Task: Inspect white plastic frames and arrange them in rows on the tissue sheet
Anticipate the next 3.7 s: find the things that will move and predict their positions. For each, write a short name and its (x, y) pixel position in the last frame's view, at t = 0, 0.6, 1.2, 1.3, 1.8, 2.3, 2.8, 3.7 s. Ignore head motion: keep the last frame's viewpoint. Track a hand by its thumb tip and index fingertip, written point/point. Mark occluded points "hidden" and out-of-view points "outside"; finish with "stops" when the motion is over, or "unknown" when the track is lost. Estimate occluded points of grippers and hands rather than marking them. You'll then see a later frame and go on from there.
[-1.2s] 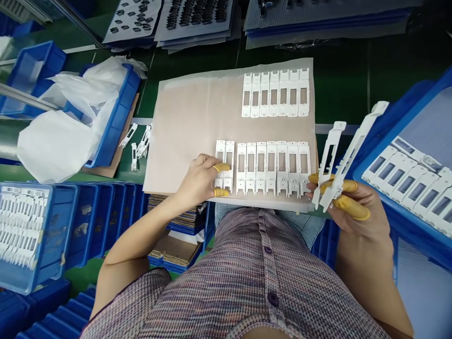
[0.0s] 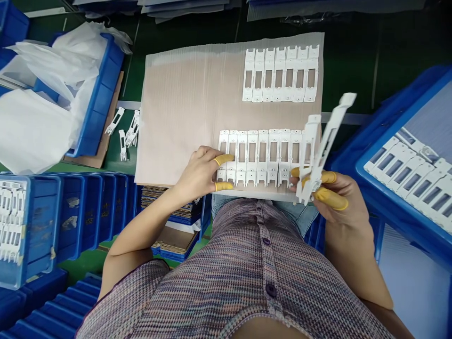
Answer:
white plastic frame: (308, 157) (236, 192) (272, 172) (265, 173) (196, 165) (181, 148) (195, 153) (200, 155)
white plastic frame: (327, 146) (241, 199) (291, 164) (279, 165) (227, 177) (225, 143) (211, 150) (210, 156)
left hand: (234, 187)/(232, 158) (239, 190)/(246, 185) (226, 185)/(227, 155) (227, 186)/(227, 155) (203, 165)/(199, 160) (180, 142)/(176, 138) (191, 151)/(188, 134) (212, 185)/(209, 156)
right hand: (311, 190)/(310, 182) (262, 234)/(249, 217) (283, 207)/(278, 196) (281, 207)/(273, 195) (238, 220)/(233, 206) (240, 169)/(244, 163) (218, 164)/(217, 166) (248, 171)/(250, 156)

